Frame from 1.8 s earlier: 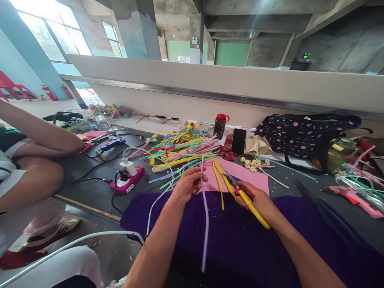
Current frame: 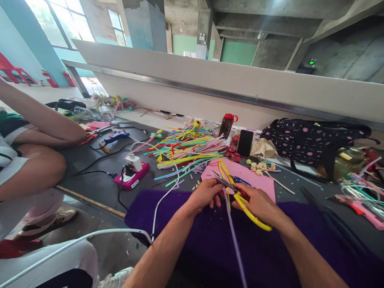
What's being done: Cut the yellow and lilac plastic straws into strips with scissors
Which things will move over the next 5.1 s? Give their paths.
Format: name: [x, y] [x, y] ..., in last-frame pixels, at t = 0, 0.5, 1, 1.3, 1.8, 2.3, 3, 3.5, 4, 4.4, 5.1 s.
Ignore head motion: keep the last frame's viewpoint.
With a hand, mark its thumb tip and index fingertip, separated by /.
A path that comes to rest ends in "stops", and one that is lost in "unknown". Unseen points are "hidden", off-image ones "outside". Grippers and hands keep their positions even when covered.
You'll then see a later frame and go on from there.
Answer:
yellow-handled scissors: [239, 198] [238, 198] [241, 200] [240, 199] [240, 199] [237, 198] [226, 190] [231, 184] [230, 191] [230, 193] [229, 195]
lilac straw: [232, 229] [235, 227] [224, 231] [223, 230] [219, 232] [220, 233] [219, 232] [218, 233] [212, 232] stops
left hand: [225, 188]/[227, 190] [224, 183]/[223, 185] [223, 179]/[220, 183] [225, 181]/[222, 184] [225, 183]/[224, 185] [223, 186]/[222, 185] [215, 185]/[216, 190] [214, 181]/[214, 186] [215, 177]/[214, 180] [215, 179]/[217, 182] [217, 186]/[216, 192]
right hand: [234, 203]/[231, 187] [234, 205]/[231, 187] [236, 208]/[232, 189] [235, 208]/[231, 187] [234, 208]/[231, 188] [233, 205]/[229, 188] [221, 190]/[218, 183] [225, 186]/[223, 177] [225, 200]/[222, 183] [226, 200]/[224, 187] [226, 199]/[223, 188]

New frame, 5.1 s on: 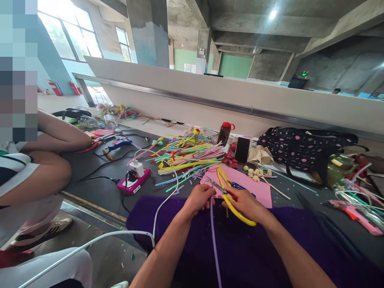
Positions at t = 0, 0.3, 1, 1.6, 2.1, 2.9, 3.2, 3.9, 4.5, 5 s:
lilac straw: [214, 238] [216, 239] [216, 238] [216, 235] [216, 236] [219, 235] [216, 230] [214, 232] [215, 230] [214, 224]

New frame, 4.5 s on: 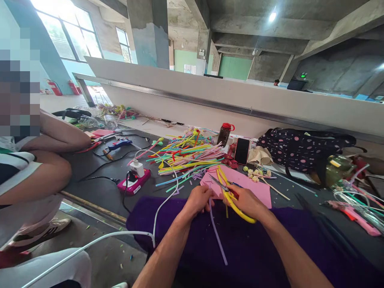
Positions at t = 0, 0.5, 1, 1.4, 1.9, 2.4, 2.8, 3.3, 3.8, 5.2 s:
lilac straw: [215, 230] [214, 224] [214, 222] [214, 225] [218, 224] [222, 225] [215, 213] [215, 216] [215, 218] [217, 211]
left hand: [213, 192]/[215, 198] [213, 187]/[215, 192] [214, 187]/[213, 193] [213, 190]/[213, 195] [217, 192]/[217, 200] [220, 196]/[218, 207] [212, 187]/[214, 191] [214, 190]/[216, 193] [215, 196]/[216, 203] [216, 193]/[217, 198]
right hand: [226, 200]/[224, 189] [225, 208]/[223, 190] [225, 207]/[223, 190] [225, 209]/[221, 191] [223, 205]/[221, 194] [223, 207]/[220, 202] [228, 201]/[226, 186] [223, 208]/[221, 191] [222, 206]/[220, 200] [223, 206]/[220, 195]

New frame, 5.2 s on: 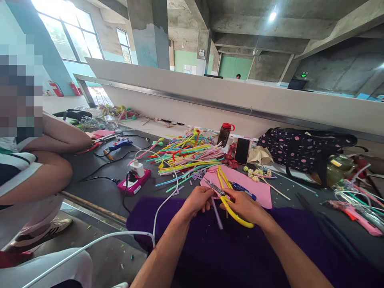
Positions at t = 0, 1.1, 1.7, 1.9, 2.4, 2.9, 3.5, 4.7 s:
lilac straw: [216, 211] [210, 207] [209, 203] [209, 204] [209, 198] [209, 200] [209, 200] [211, 190]
left hand: [215, 193]/[217, 198] [213, 188]/[215, 193] [212, 197]/[214, 203] [213, 196]/[214, 202] [213, 188]/[216, 191] [214, 189]/[215, 195] [211, 191]/[214, 196] [213, 197]/[214, 203]
right hand: [222, 206]/[219, 195] [221, 208]/[220, 191] [222, 203]/[220, 195] [223, 201]/[222, 194] [223, 207]/[222, 191] [222, 205]/[219, 194] [226, 202]/[225, 189] [223, 203]/[223, 199]

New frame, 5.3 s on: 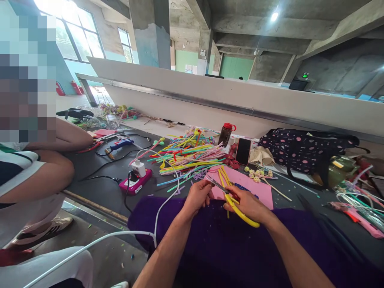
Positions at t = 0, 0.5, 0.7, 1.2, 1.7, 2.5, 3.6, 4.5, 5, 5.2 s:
yellow-handled scissors: [229, 198] [226, 200] [226, 201] [229, 198] [225, 201] [235, 197] [254, 202] stops
left hand: [213, 185]/[215, 187] [214, 192]/[215, 197] [213, 196]/[216, 200] [212, 191]/[212, 197] [213, 190]/[214, 192] [208, 186]/[209, 192] [219, 172]/[217, 172] [214, 169]/[212, 171] [215, 183]/[215, 184] [204, 176]/[203, 176]
right hand: [225, 206]/[224, 190] [223, 205]/[221, 195] [223, 206]/[222, 199] [226, 204]/[225, 191] [222, 209]/[220, 193] [231, 198]/[227, 188] [250, 204]/[248, 190] [249, 205]/[247, 192] stops

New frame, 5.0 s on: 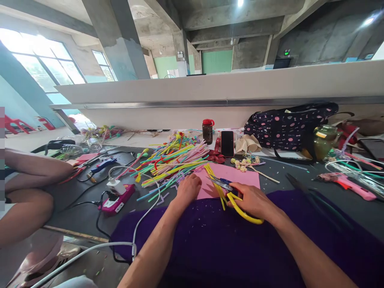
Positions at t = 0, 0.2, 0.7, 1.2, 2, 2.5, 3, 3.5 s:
yellow-handled scissors: [233, 197] [232, 197] [232, 199] [232, 199] [231, 201] [231, 202] [238, 188] [239, 186]
left hand: [199, 184]/[200, 184] [186, 179]/[186, 179] [187, 197]/[188, 197] [178, 186]/[181, 184] [185, 174]/[187, 174] [181, 168]/[181, 166] [210, 176]/[207, 177] [218, 178]/[211, 178]
right hand: [229, 202]/[228, 188] [229, 202]/[229, 188] [229, 203]/[228, 190] [229, 205]/[228, 190] [231, 206]/[227, 191] [230, 206]/[226, 190] [234, 189]/[234, 176] [236, 187]/[237, 173]

